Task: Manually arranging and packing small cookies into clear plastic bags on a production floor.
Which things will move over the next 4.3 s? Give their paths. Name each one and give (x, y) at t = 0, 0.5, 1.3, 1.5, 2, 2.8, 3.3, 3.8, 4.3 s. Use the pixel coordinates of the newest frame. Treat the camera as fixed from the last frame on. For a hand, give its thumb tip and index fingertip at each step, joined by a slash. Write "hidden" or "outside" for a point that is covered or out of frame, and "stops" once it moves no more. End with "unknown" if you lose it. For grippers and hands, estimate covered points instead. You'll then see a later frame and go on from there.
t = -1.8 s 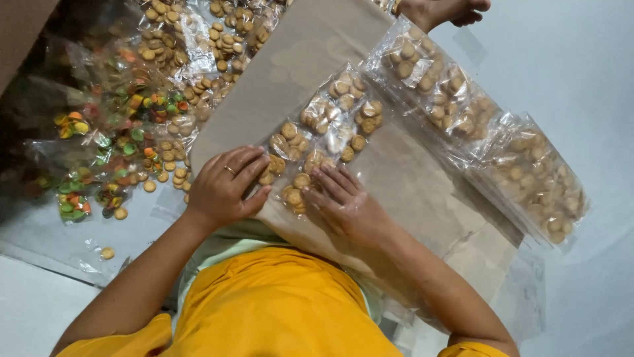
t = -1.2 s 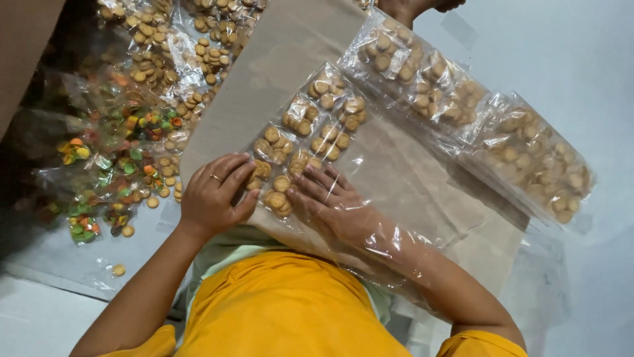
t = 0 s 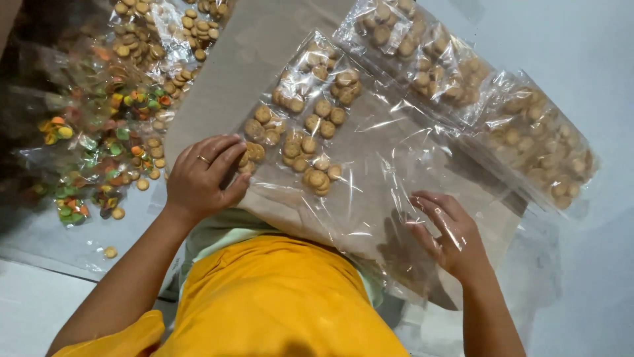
small packet of round cookies: (321, 177) (321, 177) (310, 184) (314, 170) (287, 182) (281, 182) (276, 180) (281, 178) (281, 178)
right hand: (409, 226)/(412, 198) (365, 211)/(362, 173) (350, 208)/(329, 187) (351, 193)/(332, 171) (321, 190)/(300, 178) (309, 216)/(301, 188) (299, 206)/(281, 192) (332, 208)/(314, 193) (400, 216)/(384, 194)

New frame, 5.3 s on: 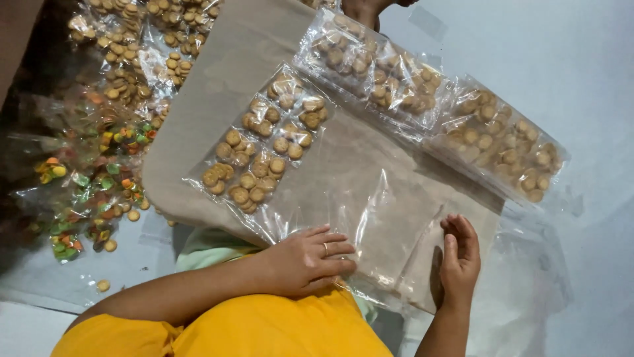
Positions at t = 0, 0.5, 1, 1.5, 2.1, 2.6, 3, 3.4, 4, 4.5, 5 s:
clear plastic bag of cookie packets: (292, 167) (260, 185) (257, 210) (270, 209) (269, 198) (266, 203) (266, 206) (265, 200) (266, 202) (263, 205) (274, 221)
small packet of round cookies: (250, 192) (220, 192) (246, 203) (249, 204) (249, 204) (245, 205) (248, 222) (245, 215) (244, 222) (239, 219) hidden
left hand: (336, 283)/(350, 266) (215, 321)/(243, 319) (263, 277)/(287, 240) (173, 223)/(189, 203) (200, 241)/(209, 227) (193, 243)/(207, 225) (216, 191)/(218, 176) (212, 174)/(214, 150) (208, 174)/(208, 165) (200, 173)/(206, 166) (204, 239)/(206, 232)
right hand: (449, 239)/(456, 218) (368, 260)/(378, 245) (341, 334)/(346, 332) (415, 251)/(368, 244) (325, 255)/(315, 240) (333, 266)/(327, 249) (348, 197)/(349, 193) (348, 195)/(347, 191) (336, 194)/(340, 189) (345, 196)/(341, 188) (352, 247)/(344, 236)

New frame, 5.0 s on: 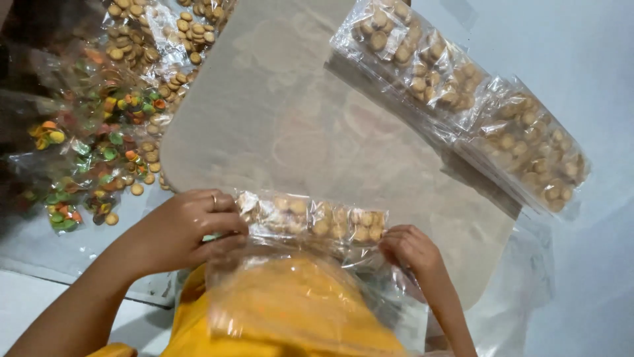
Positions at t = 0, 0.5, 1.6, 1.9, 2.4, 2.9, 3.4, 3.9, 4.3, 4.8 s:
clear plastic bag of cookie packets: (309, 226) (312, 224) (312, 209) (317, 198) (314, 196) (309, 204) (345, 177) (328, 184) stops
small packet of round cookies: hidden hidden hidden (287, 211) (286, 212) (284, 222) (332, 131) (311, 156) stops
left hand: (238, 242)/(239, 234) (230, 240)/(242, 225) (250, 197)/(263, 178) (259, 189)/(264, 144) (266, 163)/(265, 129) (258, 171)/(254, 156) (266, 185)/(278, 171) (248, 205)/(257, 195) (252, 193)/(248, 165) (300, 175)/(309, 148)
right hand: (384, 258)/(378, 247) (376, 256)/(375, 244) (407, 206)/(399, 207) (417, 204)/(416, 186) (380, 195)/(394, 170) (377, 198)/(387, 197) (413, 227)/(420, 227) (384, 245)/(383, 245) (384, 218)/(387, 221) (347, 214)/(370, 180)

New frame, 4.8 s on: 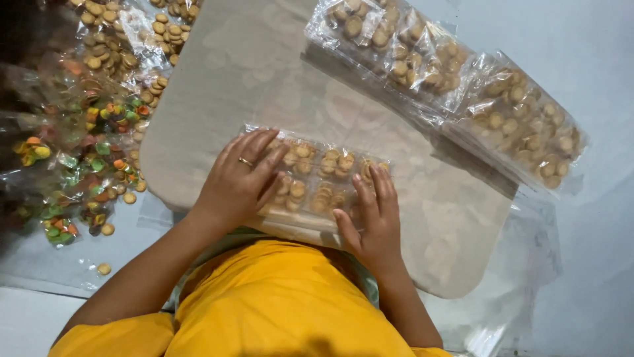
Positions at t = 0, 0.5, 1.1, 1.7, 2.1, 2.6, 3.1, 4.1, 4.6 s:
clear plastic bag of cookie packets: (312, 180) (312, 176) (311, 174) (317, 173) (319, 174) (322, 175) (322, 176) (326, 172) (326, 170)
left hand: (283, 174)/(290, 146) (245, 162)/(254, 132) (234, 210)/(226, 179) (233, 207)/(236, 196) (232, 205)/(238, 197) (234, 203)/(237, 186) (239, 203)/(241, 185) (235, 195)/(239, 182) (278, 204)/(285, 185)
right hand: (333, 210)/(353, 174) (358, 200)/(383, 165) (325, 198)/(345, 157) (326, 196)/(348, 156) (326, 196)/(347, 157) (327, 196)/(348, 157) (325, 196)/(347, 158) (350, 185)/(356, 155) (348, 186)/(355, 155)

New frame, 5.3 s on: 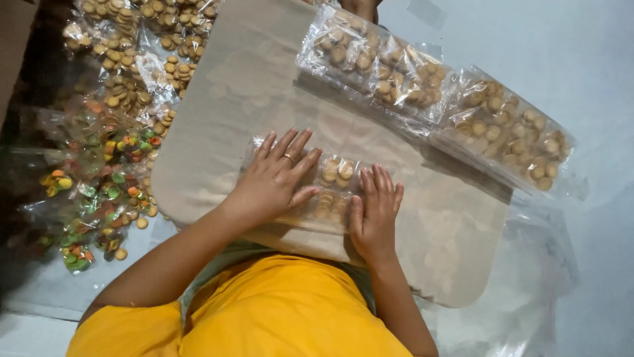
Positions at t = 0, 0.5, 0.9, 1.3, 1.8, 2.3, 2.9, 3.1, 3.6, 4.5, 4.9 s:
clear plastic bag of cookie packets: (317, 183) (310, 186) (343, 24) (389, 52) (397, 66) (408, 67) stops
empty clear plastic bag: hidden hidden hidden hidden hidden (543, 285) (543, 285) (542, 263) hidden (319, 191) (322, 185)
left hand: (317, 191)/(318, 153) (296, 173)/(305, 149) (288, 15)/outside (374, 68)/(385, 58) (380, 92)/(392, 80) (276, 161)/(278, 120) (218, 167)/(211, 145) (219, 169)/(212, 146) (262, 211)/(255, 182) (190, 182)/(203, 168) (187, 127)/(194, 107)
right hand: (355, 199)/(362, 169) (374, 206)/(382, 183) (367, 207)/(374, 186) (359, 207)/(364, 186) (348, 209)/(353, 188) (554, 286)/(595, 297) (459, 252)/(460, 252) (503, 274)/(506, 266) (530, 264)/(543, 228) (371, 246)/(387, 212) (349, 244)/(363, 213)

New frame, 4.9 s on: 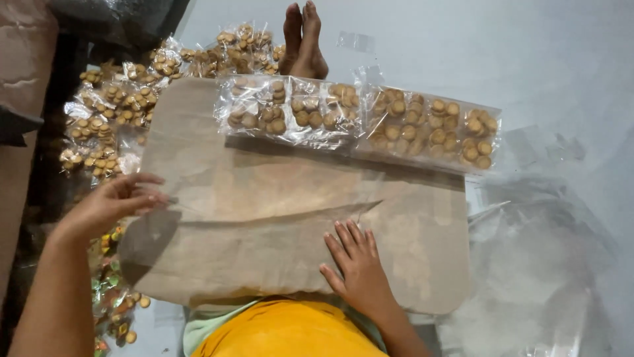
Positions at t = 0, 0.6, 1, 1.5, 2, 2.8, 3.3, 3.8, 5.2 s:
empty clear plastic bag: (272, 218) (232, 208) (191, 206) (173, 212) (165, 215) (227, 275) (232, 199) (203, 295) (210, 233)
left hand: (153, 201)/(161, 183) (278, 234)/(276, 200) (305, 241)/(314, 208) (309, 241)/(308, 211) (295, 235)/(292, 221) (134, 319)/(159, 288) (177, 180)/(196, 172) (101, 252)/(145, 233) (325, 263)/(325, 219)
right hand: (322, 268)/(327, 234) (317, 265)/(314, 230) (332, 236)/(333, 206) (331, 234)/(330, 206) (330, 233)/(327, 209) (341, 236)/(342, 201) (346, 232)/(349, 205) (341, 236)/(346, 206) (352, 228)/(347, 206)

